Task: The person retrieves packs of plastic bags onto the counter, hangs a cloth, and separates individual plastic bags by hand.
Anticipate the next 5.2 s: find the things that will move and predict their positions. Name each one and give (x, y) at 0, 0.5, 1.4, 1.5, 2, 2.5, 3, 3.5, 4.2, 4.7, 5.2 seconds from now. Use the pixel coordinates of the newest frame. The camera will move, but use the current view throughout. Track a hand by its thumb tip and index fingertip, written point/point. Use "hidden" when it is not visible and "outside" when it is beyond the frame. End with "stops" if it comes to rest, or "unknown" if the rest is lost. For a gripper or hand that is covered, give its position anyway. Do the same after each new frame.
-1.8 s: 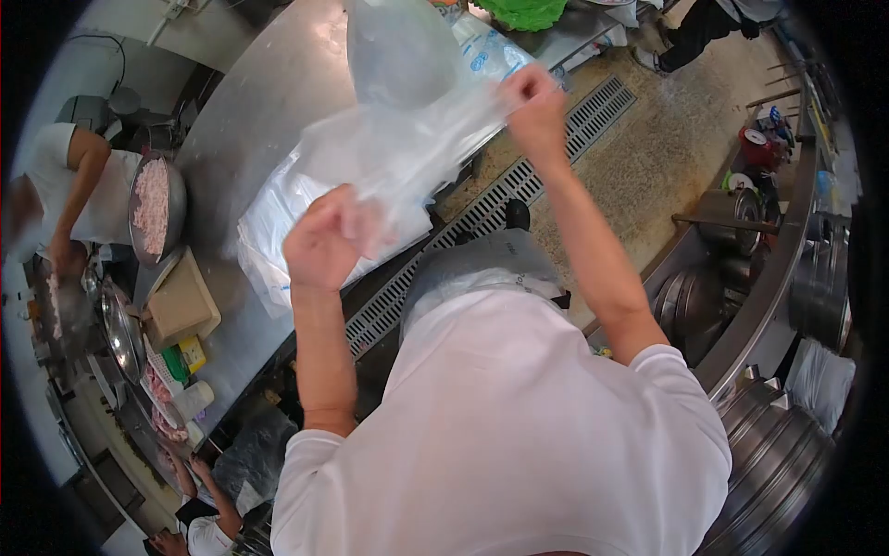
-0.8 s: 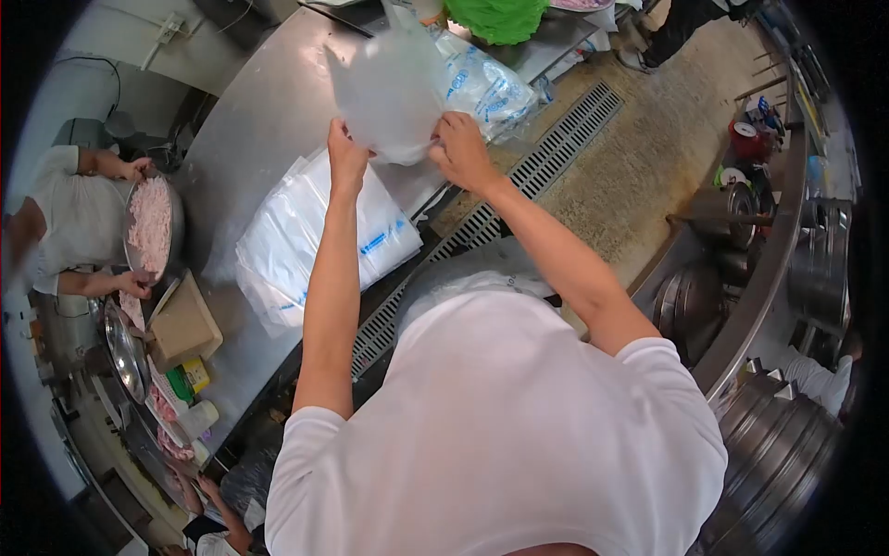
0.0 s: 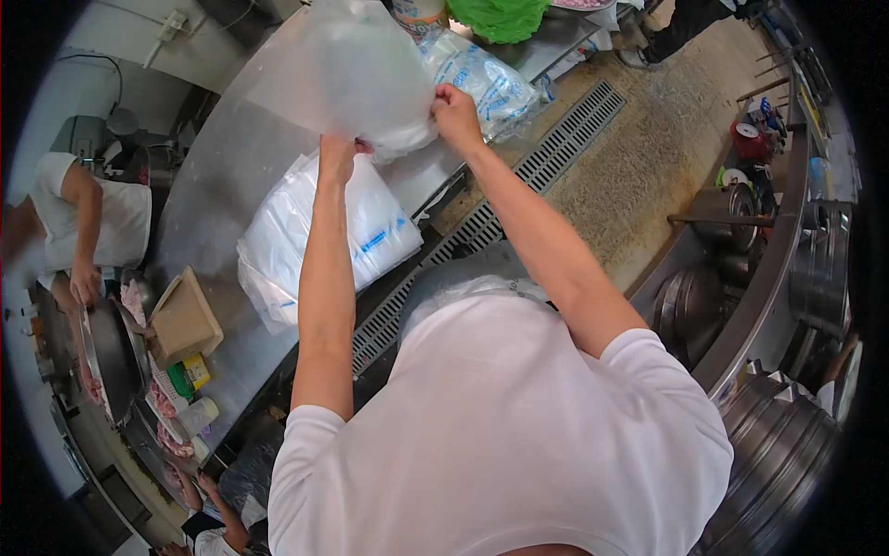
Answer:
translucent plastic bag: (347, 76) (353, 73) (357, 79) (365, 78) (377, 83) (382, 90) (383, 91) (381, 91) (381, 91) (381, 91) hidden
translucent plastic bag: hidden hidden hidden hidden hidden hidden hidden (327, 221) (317, 218) (404, 120) (358, 92)
left hand: (353, 114)/(361, 112) (346, 115)/(349, 109) (341, 94)/(341, 86) (348, 94)/(345, 82) (343, 92)/(357, 89) (364, 126)/(369, 121) (397, 154)/(391, 135) (375, 171)/(366, 169) (352, 215)/(356, 216) (292, 185)/(313, 189) (361, 129)/(355, 107)
right hand: (429, 106)/(424, 93) (437, 93)/(433, 82) (426, 73)/(422, 74) (424, 73)/(421, 75) (427, 82)/(425, 85) (435, 109)/(432, 111) (434, 123)/(428, 110) (465, 117)/(466, 108) (364, 223)/(374, 217) (493, 44)/(493, 45) (441, 124)/(439, 117)

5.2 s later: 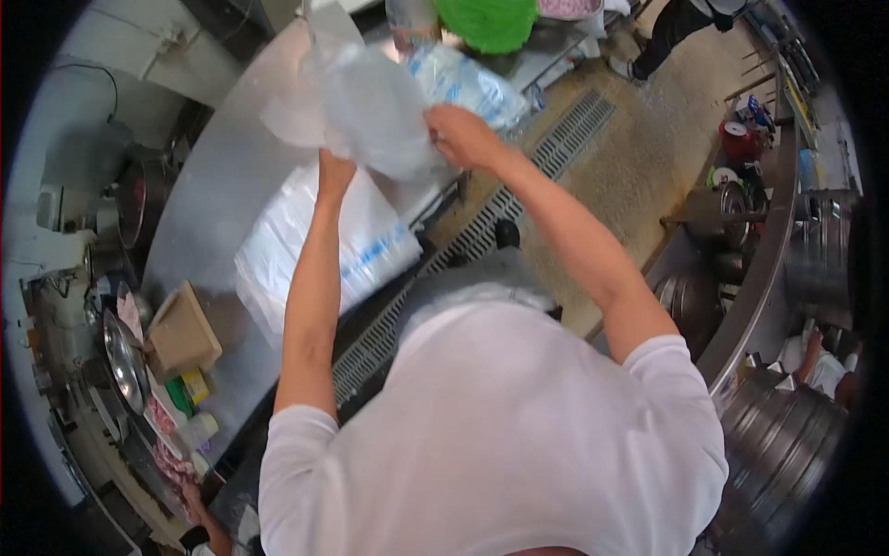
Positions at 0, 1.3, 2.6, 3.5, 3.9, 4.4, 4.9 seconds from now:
translucent plastic bag: (354, 104) (373, 108) (388, 124) stops
translucent plastic bag: hidden hidden (316, 248) (302, 264) stops
small blue-printed pack of plastic bags: (472, 86) (472, 86) (472, 86) (472, 86) (463, 84) (461, 84) (450, 80)
left hand: (358, 141)/(352, 119) (360, 153)/(360, 150) (341, 228)/(342, 231) (311, 238)/(319, 244) (334, 228)/(341, 238) stops
right hand: (437, 135)/(435, 127) (441, 95)/(443, 93) (374, 224)/(376, 223) (423, 205)/(429, 211) (480, 119)/(489, 97) (520, 72)/(523, 79) (458, 90)/(463, 85)

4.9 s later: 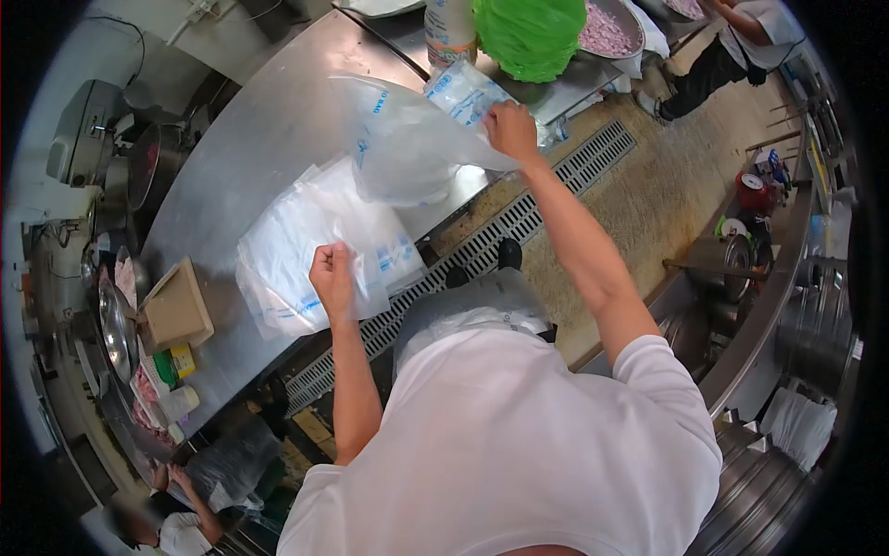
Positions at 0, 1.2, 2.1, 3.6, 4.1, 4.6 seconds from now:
translucent plastic bag: (306, 261) (286, 277) (379, 281) (365, 123) (356, 131) (376, 134)
small blue-printed pack of plastic bags: (479, 103) (484, 124) stops
left hand: (339, 242)/(345, 253) (346, 243)/(343, 252) (335, 278)/(350, 292) (306, 101)/(311, 82) (363, 170)/(355, 145) (369, 193)/(370, 187)
right hand: (485, 115)/(491, 110) (519, 54)/(504, 87) (487, 200)/(493, 201) (624, 210)/(538, 94) (457, 183)/(449, 177) (462, 164)/(461, 154)

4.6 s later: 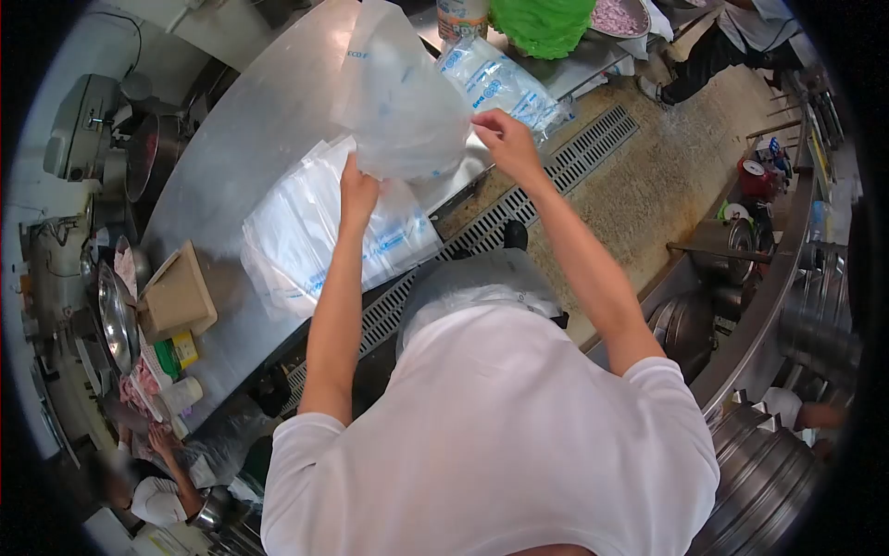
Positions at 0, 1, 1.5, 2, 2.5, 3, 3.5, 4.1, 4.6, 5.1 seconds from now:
translucent plastic bag: hidden (279, 257) (330, 64) (374, 102) (394, 109) (391, 124) (391, 124) (391, 124) hidden hidden
translucent plastic bag: hidden hidden hidden hidden hidden (338, 237) (357, 213) (287, 46) (370, 84) (380, 78)
left hand: (382, 164)/(383, 158) (335, 237)/(345, 227) (318, 98)/(313, 67) (371, 147)/(366, 127) (387, 169)/(385, 159) (374, 213)/(375, 212) (362, 228)/(373, 227) (328, 101)/(317, 69) (393, 147)/(378, 125) (376, 130)/(375, 113)
right hand: (478, 134)/(476, 124) (392, 225)/(409, 227) (472, 103)/(484, 97) (459, 165)/(458, 157) (472, 138)/(474, 130) (410, 209)/(410, 203) (406, 233)/(424, 227) (444, 82)/(455, 68) (462, 148)/(460, 138) (462, 84)/(459, 72)

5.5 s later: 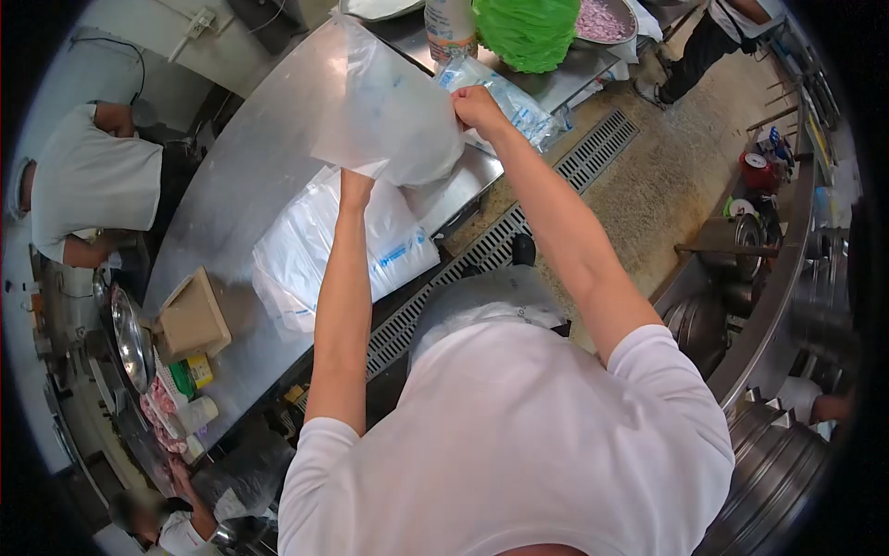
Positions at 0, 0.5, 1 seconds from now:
left hand: (382, 147)/(374, 132) (387, 183)/(389, 170) (377, 219)/(376, 221)
right hand: (448, 104)/(444, 109) (447, 140)/(437, 129) (439, 197)/(436, 194)

